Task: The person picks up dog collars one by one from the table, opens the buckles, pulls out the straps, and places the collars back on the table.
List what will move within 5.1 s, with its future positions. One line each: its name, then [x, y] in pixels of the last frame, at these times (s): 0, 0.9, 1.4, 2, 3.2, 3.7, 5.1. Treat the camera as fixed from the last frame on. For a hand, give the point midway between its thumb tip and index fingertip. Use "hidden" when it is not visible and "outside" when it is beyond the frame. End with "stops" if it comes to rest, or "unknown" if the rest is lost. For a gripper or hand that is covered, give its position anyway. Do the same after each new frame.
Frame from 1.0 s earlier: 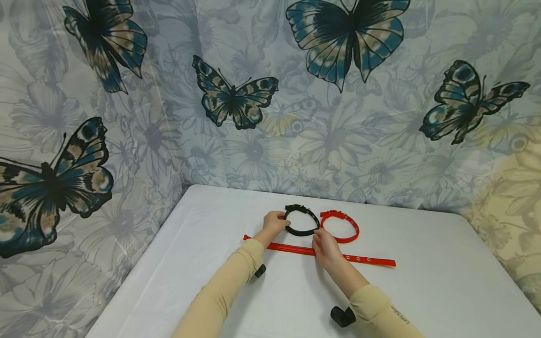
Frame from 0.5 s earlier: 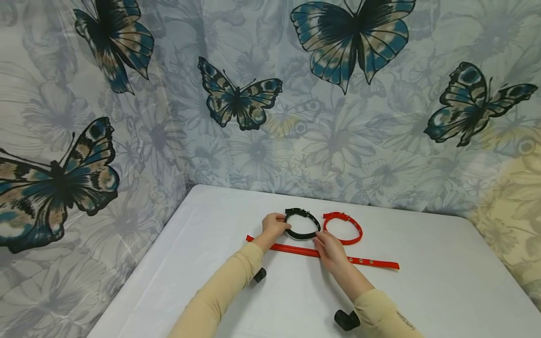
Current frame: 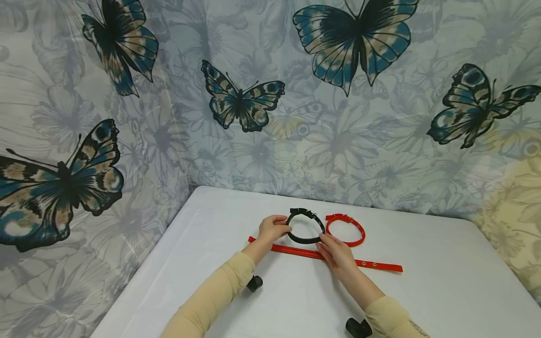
black dog collar: [305, 241] [307, 266] [307, 282] [306, 295] stops
left hand: [297, 224] [296, 252] [295, 271] [295, 284] [297, 284] stops
right hand: [331, 235] [331, 260] [330, 279] [330, 296] [333, 295] [332, 294] [334, 288]

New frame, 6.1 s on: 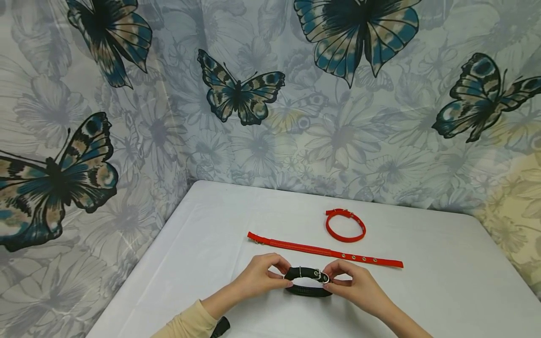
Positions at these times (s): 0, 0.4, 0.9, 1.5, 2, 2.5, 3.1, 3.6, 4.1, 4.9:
left hand: [300, 279] [306, 276] [306, 278] [307, 279] [313, 276] stops

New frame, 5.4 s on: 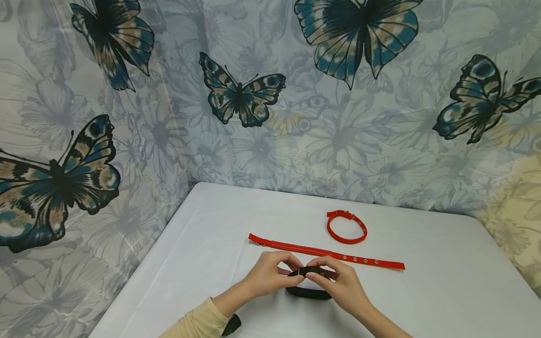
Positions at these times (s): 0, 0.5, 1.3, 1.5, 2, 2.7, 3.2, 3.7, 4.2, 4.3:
black dog collar: [309, 294] [310, 294] [310, 298] [310, 304] [310, 314] [307, 317] [308, 319] [305, 320] stops
right hand: [315, 272] [316, 270] [317, 262] [320, 256] [323, 251] [319, 252] stops

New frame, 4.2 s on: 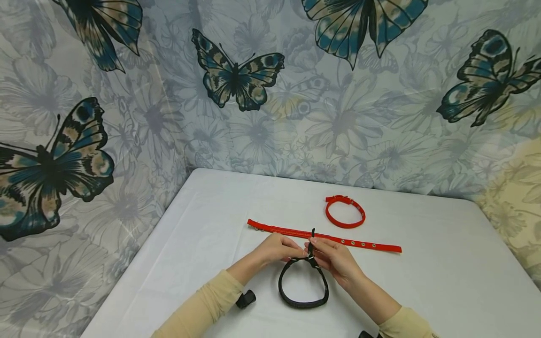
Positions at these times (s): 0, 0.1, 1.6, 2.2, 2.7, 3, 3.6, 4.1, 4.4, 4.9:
black dog collar: [301, 305] [301, 305] [296, 301] [293, 303] [292, 302] [292, 296] [293, 298] [298, 301] stops
left hand: [313, 256] [313, 256] [315, 255] [313, 260] [312, 258] [307, 253] stops
right hand: [318, 240] [318, 240] [323, 240] [318, 241] [317, 245] [318, 263] [316, 262] [320, 264] [321, 264] [317, 259]

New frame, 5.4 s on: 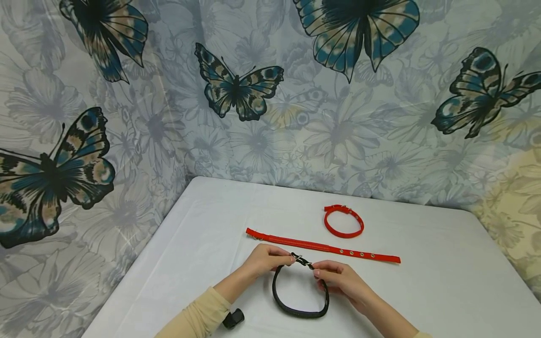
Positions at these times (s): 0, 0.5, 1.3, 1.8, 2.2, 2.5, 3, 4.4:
black dog collar: [300, 314] [302, 315] [303, 316] [304, 317] [305, 317] [305, 317] [306, 317] [322, 271]
left hand: [301, 261] [304, 263] [303, 261] [305, 263] [303, 263] [301, 261] [299, 258] [278, 241]
right hand: [319, 269] [316, 267] [319, 265] [317, 265] [318, 264] [321, 265] [326, 266] [385, 256]

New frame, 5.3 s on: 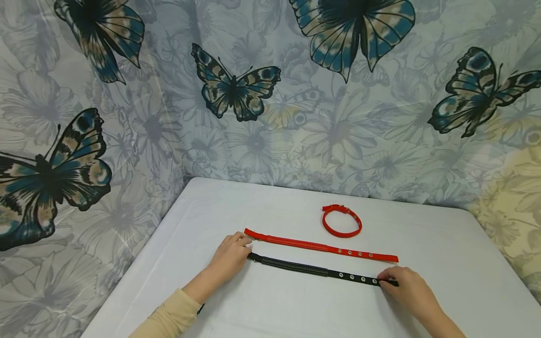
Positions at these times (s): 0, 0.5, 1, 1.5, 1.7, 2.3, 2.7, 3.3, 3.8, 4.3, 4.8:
red dog collar: [342, 235] [342, 235] [342, 235] [342, 235] [342, 235] [342, 235] [343, 236] [338, 237] [326, 241] [314, 257] [309, 276]
left hand: [255, 254] [252, 259] [260, 261] [306, 263] [320, 251] [333, 226] [337, 223] [330, 222] [317, 225] [305, 241] [298, 261]
right hand: [388, 285] [389, 285] [385, 283] [366, 262] [366, 249] [374, 228] [373, 226] [364, 228] [352, 229] [338, 244] [332, 269]

